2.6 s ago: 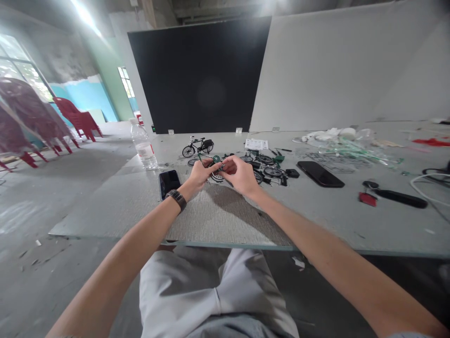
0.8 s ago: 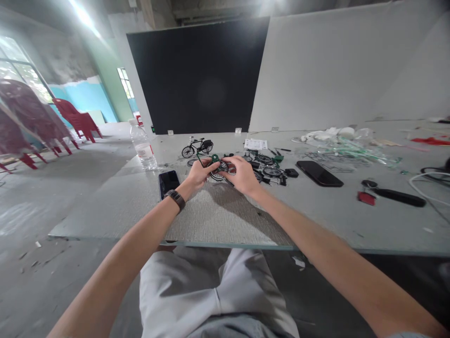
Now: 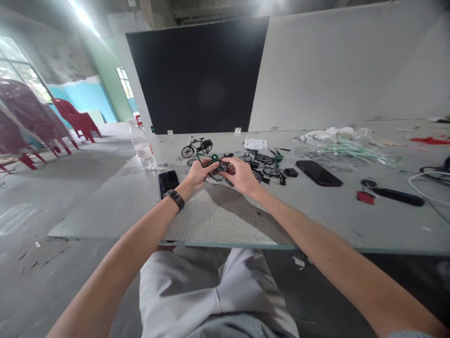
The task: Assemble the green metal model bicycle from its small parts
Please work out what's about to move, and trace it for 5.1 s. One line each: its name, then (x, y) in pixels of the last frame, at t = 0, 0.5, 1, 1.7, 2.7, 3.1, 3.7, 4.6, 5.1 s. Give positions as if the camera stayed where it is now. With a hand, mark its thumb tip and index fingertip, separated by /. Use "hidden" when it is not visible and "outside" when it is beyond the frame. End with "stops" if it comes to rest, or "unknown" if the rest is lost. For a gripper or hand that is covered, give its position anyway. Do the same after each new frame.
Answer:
right hand: (219, 172)/(218, 161) (219, 172)/(219, 161) (219, 172)/(221, 163) (219, 172)/(221, 163) (207, 186)/(209, 182) (213, 176)/(218, 177) (217, 169)/(220, 172) stops

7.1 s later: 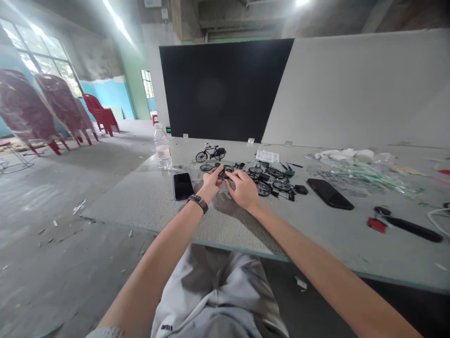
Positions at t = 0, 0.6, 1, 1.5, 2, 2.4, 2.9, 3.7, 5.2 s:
small black rod-shaped piece: hidden hidden hidden (239, 190) (239, 190) (239, 187) (245, 183) (250, 184) hidden
right hand: (226, 179)/(224, 172) (226, 180)/(223, 172) (225, 181)/(222, 173) (237, 175)/(234, 174) (243, 182)/(239, 183) (234, 185)/(235, 185) (245, 180)/(245, 181) (252, 183)/(253, 184) (277, 186)/(273, 184)

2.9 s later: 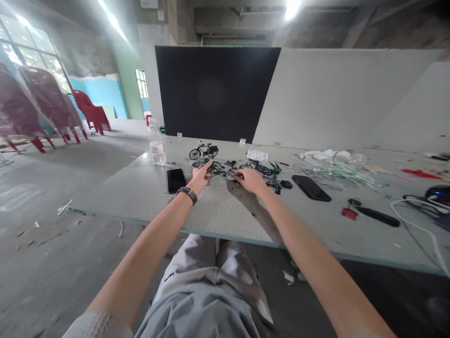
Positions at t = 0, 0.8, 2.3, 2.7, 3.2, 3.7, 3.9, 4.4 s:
right hand: (236, 176)/(236, 177) (242, 179)/(243, 180) (265, 182)/(261, 180) (272, 178)/(266, 176) (268, 177)/(263, 175) stops

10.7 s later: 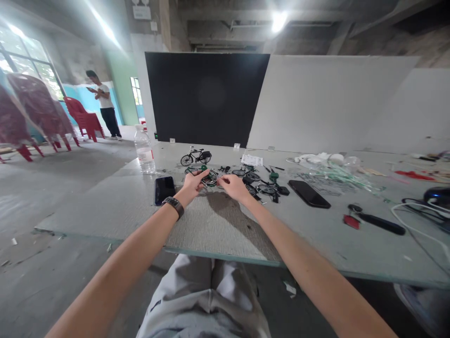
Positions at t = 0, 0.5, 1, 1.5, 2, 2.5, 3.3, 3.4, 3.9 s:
right hand: (217, 178)/(219, 188) (218, 176)/(218, 183) (218, 175)/(218, 183) (218, 178)/(222, 185) (216, 180)/(217, 181) (215, 177)/(214, 179) stops

